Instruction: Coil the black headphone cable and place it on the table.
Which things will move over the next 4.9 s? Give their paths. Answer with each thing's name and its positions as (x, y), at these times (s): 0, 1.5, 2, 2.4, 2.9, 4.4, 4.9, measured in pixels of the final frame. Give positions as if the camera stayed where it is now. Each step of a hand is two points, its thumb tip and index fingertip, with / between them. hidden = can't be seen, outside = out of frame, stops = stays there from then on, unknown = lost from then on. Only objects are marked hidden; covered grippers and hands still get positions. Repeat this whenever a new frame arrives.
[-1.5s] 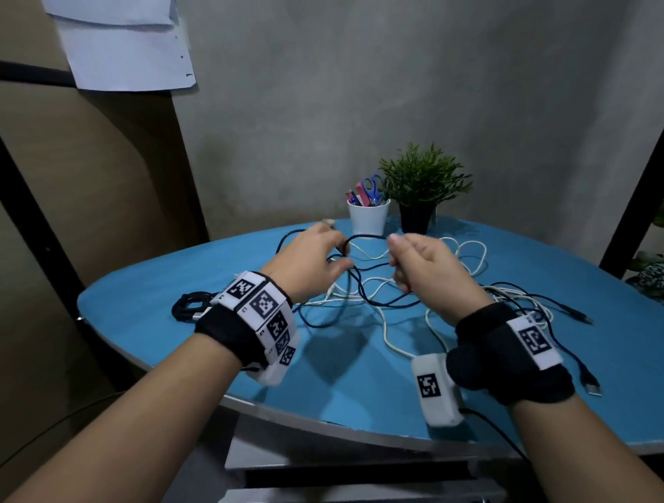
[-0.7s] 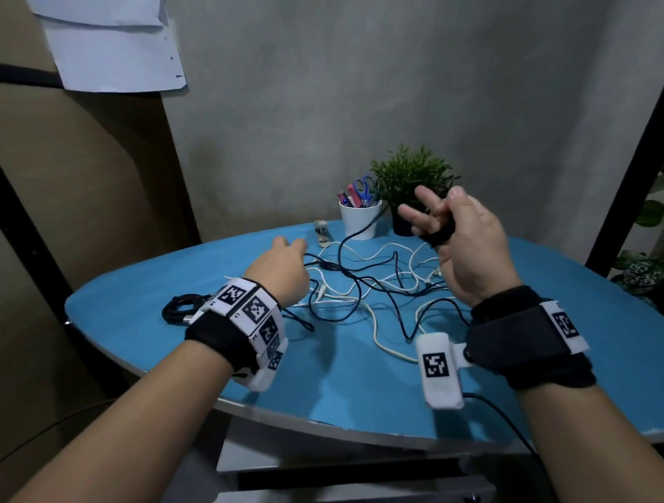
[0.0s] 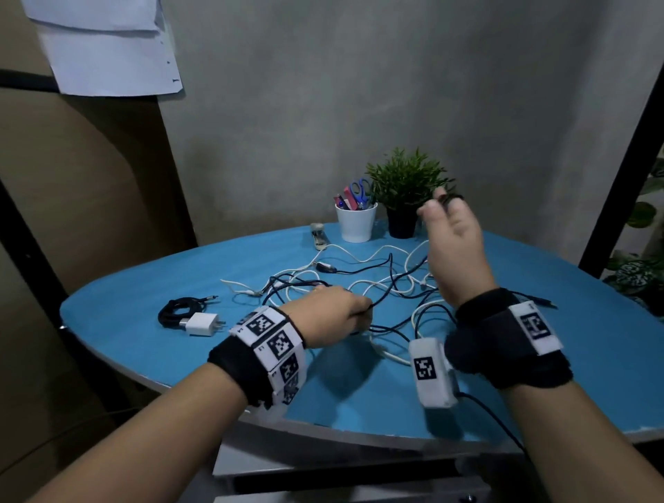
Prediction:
black cable with USB plug: (394, 280) (318, 215) (349, 249) (382, 257) (340, 220) (455, 226) (445, 224)
left hand: (361, 314)/(366, 323) (246, 185)/(256, 189) (276, 267)/(267, 251) (332, 271)/(329, 263) (307, 166)/(315, 174) (403, 270)/(410, 263) (377, 235)/(380, 234)
right hand: (431, 201)/(420, 214) (477, 218)/(465, 226) (465, 208)/(452, 223) (458, 201)/(441, 219) (448, 230)/(433, 244) (489, 190)/(468, 199) (417, 235)/(424, 244)

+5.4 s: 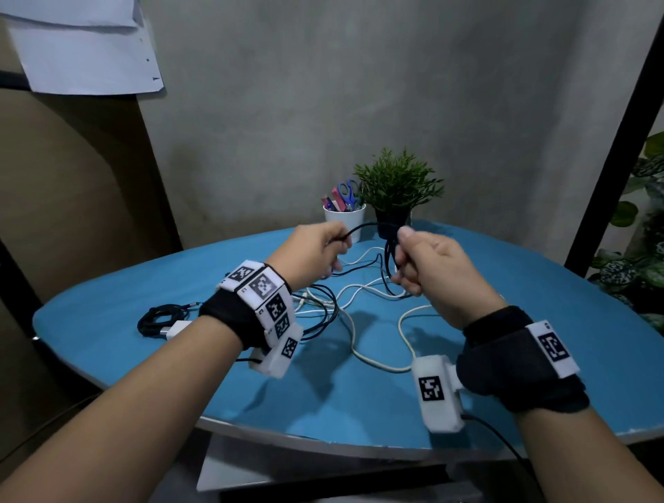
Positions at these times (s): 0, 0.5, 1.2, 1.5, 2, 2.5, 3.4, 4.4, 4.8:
black cable with USB plug: (390, 249) (432, 230) (382, 275) (370, 277) (355, 297) (345, 306) (345, 305) (349, 298) (344, 295)
left hand: (339, 242)/(348, 249) (369, 306)/(379, 314) (367, 269)/(367, 246) (357, 254)/(356, 272) (342, 257)/(347, 286) (322, 266)/(332, 276) (357, 321)/(363, 327) (330, 315)/(332, 321) (301, 282)/(310, 293)
right hand: (402, 227)/(401, 258) (437, 200)/(426, 205) (371, 256)/(367, 262) (374, 251)/(372, 249) (371, 272)/(353, 275) (357, 285)/(339, 290) (359, 275)/(343, 270) (362, 276)/(339, 255) (359, 277)/(345, 267)

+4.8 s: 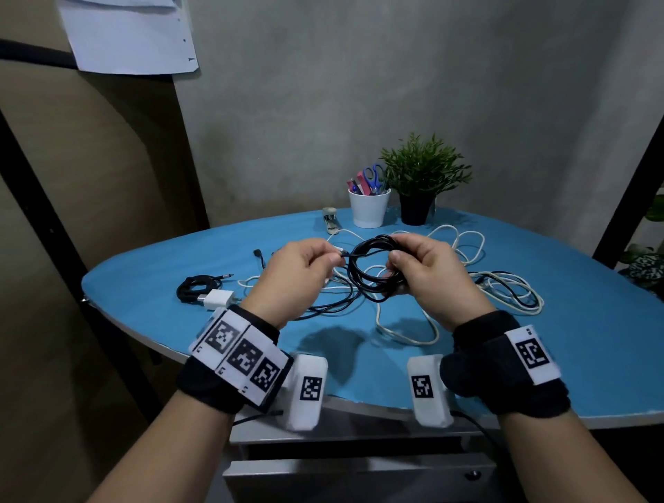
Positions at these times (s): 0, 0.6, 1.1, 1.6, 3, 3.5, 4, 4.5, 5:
black cable with USB plug: (377, 268) (375, 264) (370, 266) (361, 265) (350, 283) (357, 273) (359, 277) (359, 285) (348, 278)
left hand: (336, 254)/(344, 265) (350, 273)/(373, 257) (360, 267)/(364, 267) (348, 255)/(354, 260) (357, 262)/(352, 282) (350, 275)/(354, 263) (345, 243)/(356, 270) (356, 256)/(351, 284) (343, 252)/(340, 276)
right hand: (391, 252)/(379, 241) (387, 241)/(379, 228) (381, 244)/(376, 231) (361, 277)/(364, 271) (360, 291)/(359, 298) (374, 274)/(375, 246) (376, 271)/(355, 255) (399, 253)/(383, 251) (370, 270)/(370, 259)

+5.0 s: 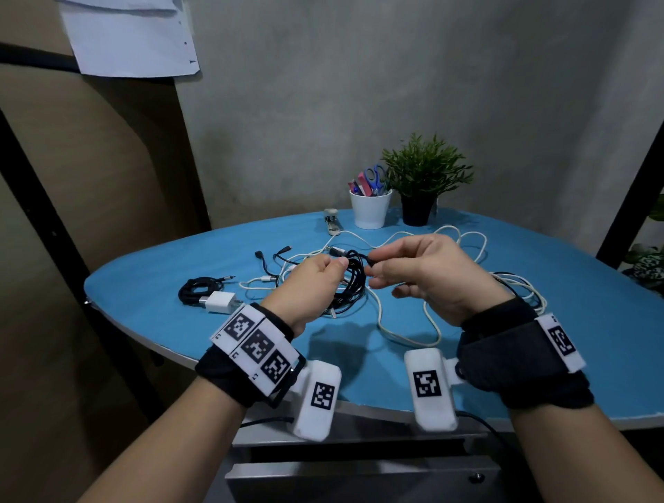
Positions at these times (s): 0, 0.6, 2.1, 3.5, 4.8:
black cable with USB plug: (350, 280) (361, 268) (367, 274) (364, 269) (234, 333)
black data cable: (336, 307) (336, 307) (336, 307) (336, 307) (290, 309)
left hand: (344, 254)/(341, 277) (351, 247)/(356, 266) (351, 242)/(357, 263) (357, 294)/(356, 254) (245, 326)/(235, 330)
right hand: (372, 272)/(371, 260) (376, 268)/(392, 261) (368, 265)/(383, 253) (374, 255)/(374, 246) (282, 296)/(282, 297)

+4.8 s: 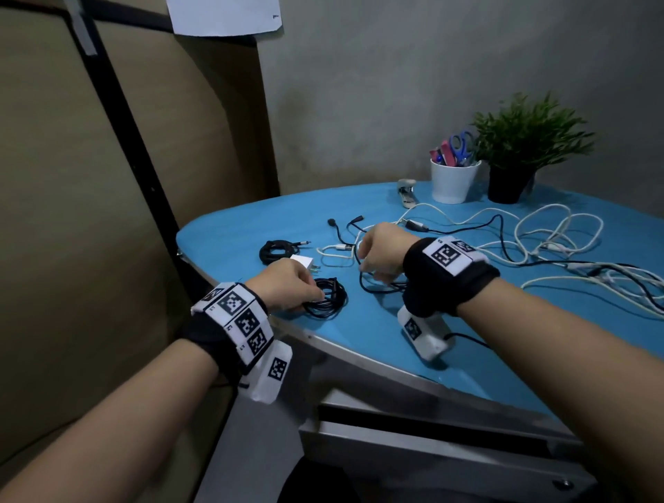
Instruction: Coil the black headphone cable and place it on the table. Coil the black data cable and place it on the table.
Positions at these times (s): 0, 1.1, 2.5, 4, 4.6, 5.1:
black cable with USB plug: (326, 298) hidden (344, 272) stops
black data cable: (376, 280) (452, 209) (523, 257) (510, 227) (564, 220) (557, 220)
left hand: (327, 292)/(317, 294) (428, 238)/(434, 245) (487, 273)/(483, 272) (439, 211)/(444, 220) (468, 275)/(463, 282) (465, 222)/(464, 232)
right hand: (364, 266)/(363, 267) (509, 168)/(497, 175) (546, 215)/(526, 228) (529, 213)/(527, 258) (520, 230)/(515, 247) (582, 181)/(571, 227)

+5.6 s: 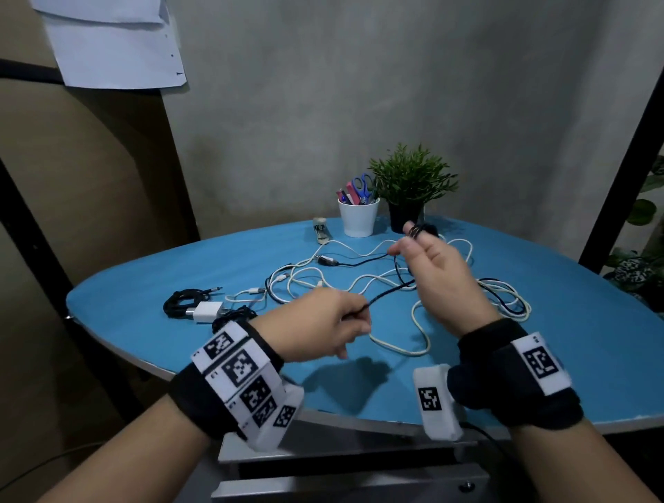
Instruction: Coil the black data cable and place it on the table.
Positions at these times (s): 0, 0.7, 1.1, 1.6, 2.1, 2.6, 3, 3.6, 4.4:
black data cable: (417, 239) (420, 250) (424, 243) (380, 279) (424, 224) (377, 272) (369, 279) (393, 272) (373, 273)
left hand: (367, 322)/(364, 331) (359, 286)/(374, 285) (363, 332)/(363, 339) (342, 246)/(348, 248) (372, 321)/(376, 328) (363, 248)/(373, 247) (372, 249)/(356, 269) (352, 258)/(355, 278) (353, 255)/(367, 257)
right hand: (403, 238)/(387, 254) (443, 207)/(428, 233) (399, 249)/(394, 259) (379, 254)/(389, 294) (401, 227)/(389, 229) (389, 232)/(373, 273) (375, 254)/(364, 268) (399, 249)/(390, 260) (381, 249)/(366, 259)

